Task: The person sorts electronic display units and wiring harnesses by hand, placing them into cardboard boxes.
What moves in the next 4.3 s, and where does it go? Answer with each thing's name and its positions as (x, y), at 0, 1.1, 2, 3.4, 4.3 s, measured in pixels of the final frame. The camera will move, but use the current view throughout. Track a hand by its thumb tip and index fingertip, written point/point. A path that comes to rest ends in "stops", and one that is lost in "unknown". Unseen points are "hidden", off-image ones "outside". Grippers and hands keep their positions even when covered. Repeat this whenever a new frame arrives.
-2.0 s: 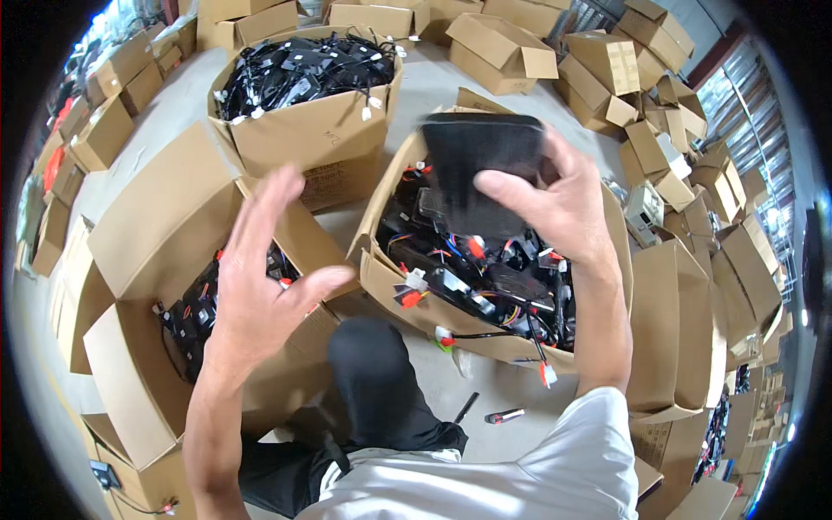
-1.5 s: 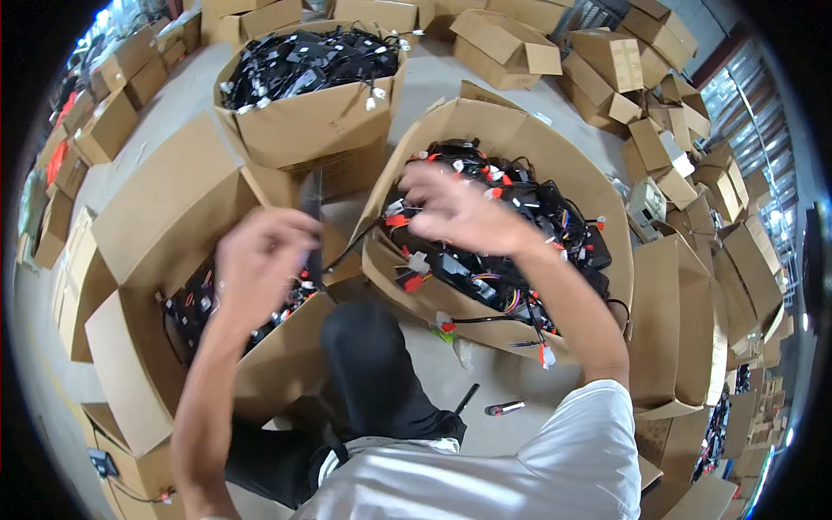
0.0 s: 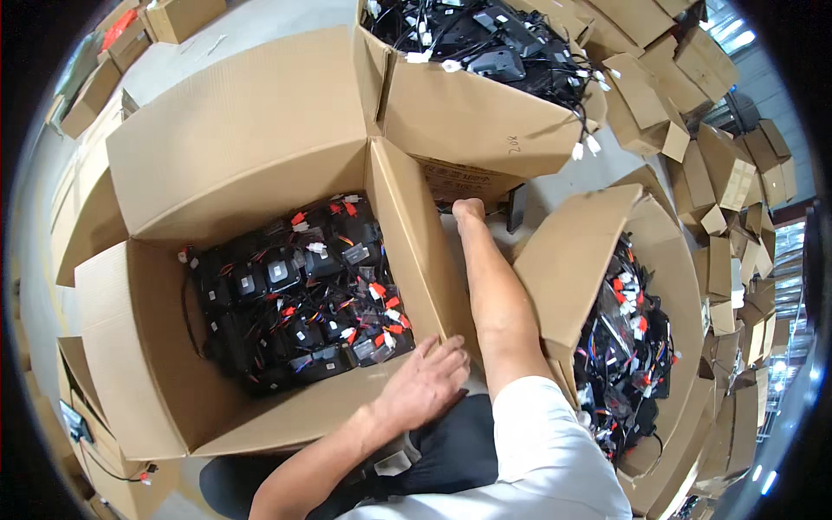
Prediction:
black display unit with cable: (501, 208) (541, 207) (219, 392) (265, 485) (292, 501)
black display unit with mounting bracket: hidden hidden (663, 392) (332, 517) (356, 494)
left hand: (455, 393)/(466, 365) (466, 379)/(478, 356) (197, 449)/(212, 438) outside/(254, 495) outside
right hand: (458, 201)/(462, 207) (546, 172)/(536, 173) (414, 508)/(412, 501) outside/(400, 443) outside/(381, 469)

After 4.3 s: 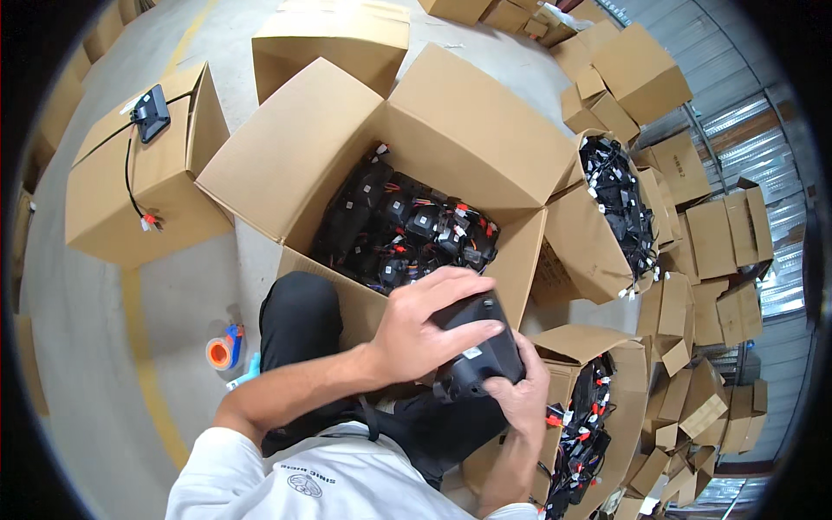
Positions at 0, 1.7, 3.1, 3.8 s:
black display unit with mounting bracket: (474, 342) (404, 244) hidden hidden
black display unit with cable: hidden hidden (720, 425) (531, 195)
black display unit with mounting bracket: hidden hidden (632, 474) (565, 449)
left hand: (491, 336)/(489, 288) (416, 207)/(426, 186) (640, 368)/(652, 338) (519, 181)/(510, 168)
right hand: (498, 371)/(509, 329) (391, 253)/(399, 254) (696, 411)/(733, 425) (552, 450)/(572, 449)

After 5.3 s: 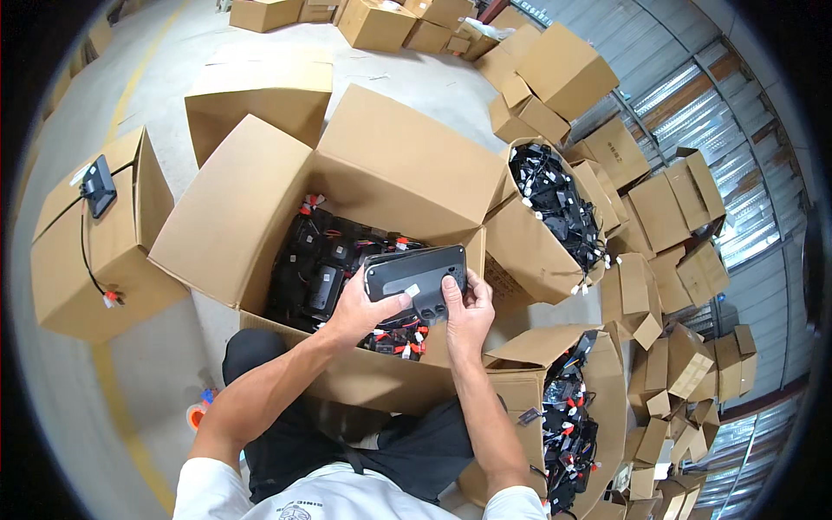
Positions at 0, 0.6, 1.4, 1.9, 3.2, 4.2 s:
black display unit with cable: (397, 256) (405, 270) (414, 282) (361, 303) hidden hidden
black display unit with mounting bracket: (416, 281) (409, 299) (331, 287) (331, 287) (382, 307) (436, 336)
black display unit with cable: hidden hidden hidden hidden (582, 344) (427, 212)
left hand: (409, 295)/(400, 265) (401, 286)/(386, 256) (338, 256)/(337, 253) (336, 264)/(341, 260) (363, 296)/(366, 284) (414, 237)/(417, 223)
right hand: (453, 278)/(468, 267) (452, 285)/(438, 282) (424, 281)/(418, 292) (360, 305)/(358, 315) (569, 354)/(580, 351) (601, 377)/(602, 373)

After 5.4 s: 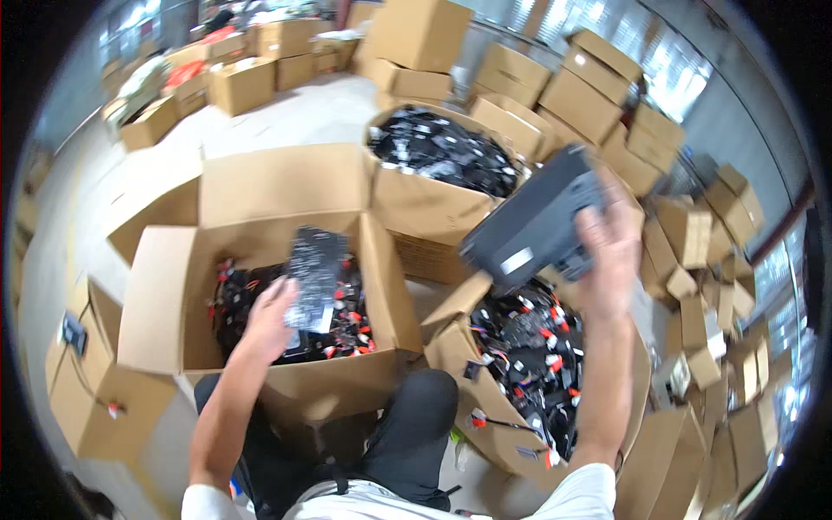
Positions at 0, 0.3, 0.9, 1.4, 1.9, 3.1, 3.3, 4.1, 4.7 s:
black display unit with cable: (313, 278) (299, 270) (280, 235) (317, 252) (345, 264) (341, 334) (333, 338) (331, 326) (331, 326)
black display unit with mounting bracket: (534, 224) (341, 271) (308, 258) (284, 330) (284, 330) (285, 326) (285, 326) (297, 332) (297, 332)
left hand: (292, 289)/(300, 280) (296, 299)/(311, 277) (264, 257)/(262, 247) (285, 286)/(286, 276) (263, 315)/(266, 311) (300, 365)/(297, 334) (300, 362)/(298, 324) (270, 336)/(270, 307) (384, 329)/(398, 286)
right hand: (578, 215)/(590, 180) (337, 251)/(347, 223) (302, 247)/(316, 229) (312, 243)/(314, 251) (340, 260)/(337, 269) (336, 333)/(346, 340) (329, 334)/(342, 342) (518, 325)/(527, 320) (610, 370)/(612, 365)

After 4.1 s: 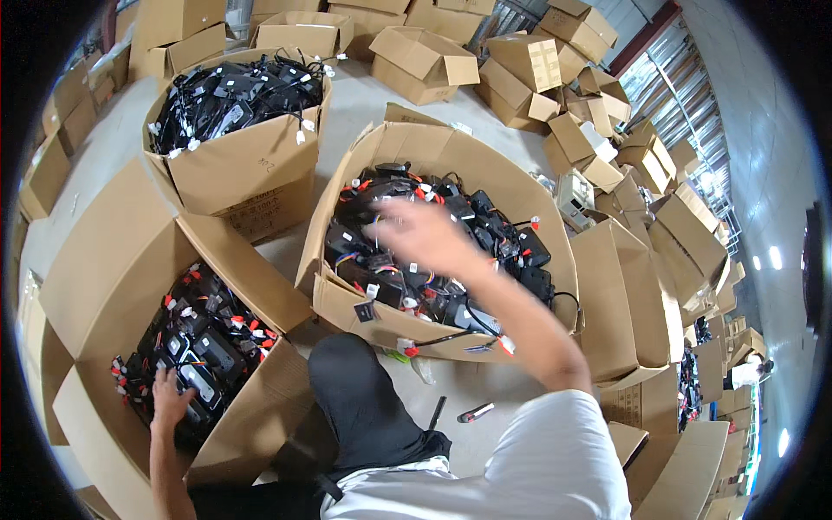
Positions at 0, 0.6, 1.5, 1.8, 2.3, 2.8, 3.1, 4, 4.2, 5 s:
black display unit with cable: hidden (498, 236) (133, 323) (146, 336) (128, 361) (170, 354) (140, 330) (155, 315) (171, 276) (259, 368)
black display unit with mounting bracket: hidden hidden (538, 245) (412, 149) (154, 315) (207, 341) (182, 330) (200, 367) stops
left hand: (192, 396)/(173, 369) (252, 335)/(231, 284) (133, 340)/(138, 332) (139, 348)/(150, 336) (145, 368)/(145, 344) (194, 406)/(179, 359) (144, 361)/(124, 351) (181, 365)/(181, 360) (166, 358)/(161, 358) (198, 282)/(218, 286)
right hand: (385, 235)/(393, 221) (516, 228)/(514, 220) (549, 243)/(541, 239) (430, 181)/(412, 156) (150, 340)/(162, 331) (165, 315)/(170, 307) (164, 285)/(170, 300) (155, 298)/(164, 299) (173, 271)/(184, 273) (242, 365)/(262, 356)

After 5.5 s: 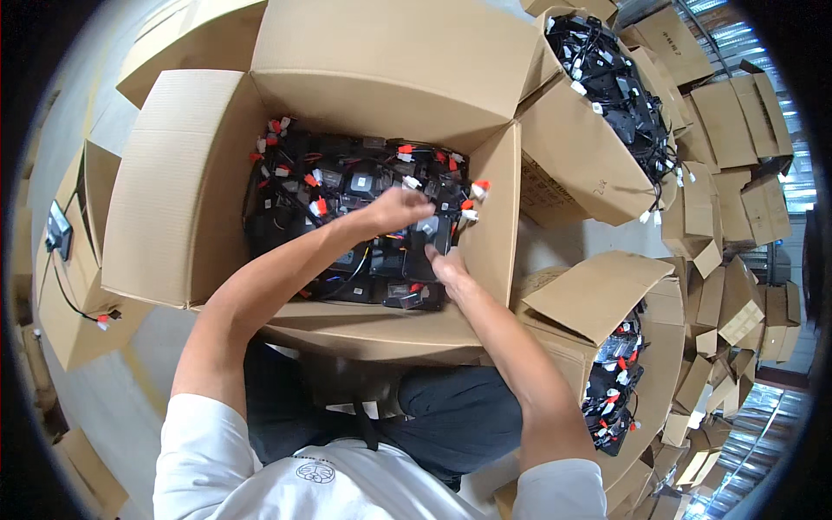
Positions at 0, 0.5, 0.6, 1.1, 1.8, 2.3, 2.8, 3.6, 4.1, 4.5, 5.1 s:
black display unit with mounting bracket: (389, 253) (395, 239) (393, 235) (398, 236) (404, 237) (404, 237) (404, 237) hidden hidden hidden hidden
black display unit with cable: hidden hidden hidden hidden hidden (634, 380) (668, 392) (719, 390) (632, 355) (519, 326) (435, 352)
black display unit with mounting bracket: hidden hidden hidden hidden hidden hidden (664, 411) (731, 433) (656, 492) (734, 372) (471, 278)
left hand: (437, 214)/(431, 208) (400, 259)/(411, 237) (394, 261)/(410, 236) (374, 273)/(405, 231) (330, 289)/(332, 279) (330, 285)/(331, 277) (340, 286)/(339, 278) (560, 364)/(581, 328) (622, 343)/(631, 342) (512, 311)/(522, 296) (427, 352)/(450, 324)
right hand: (433, 246)/(447, 256) (427, 297)/(438, 239) (431, 294)/(441, 237) (431, 250)/(435, 231) (658, 368)/(664, 365) (619, 386)/(623, 392) (674, 422)/(673, 421) unknown

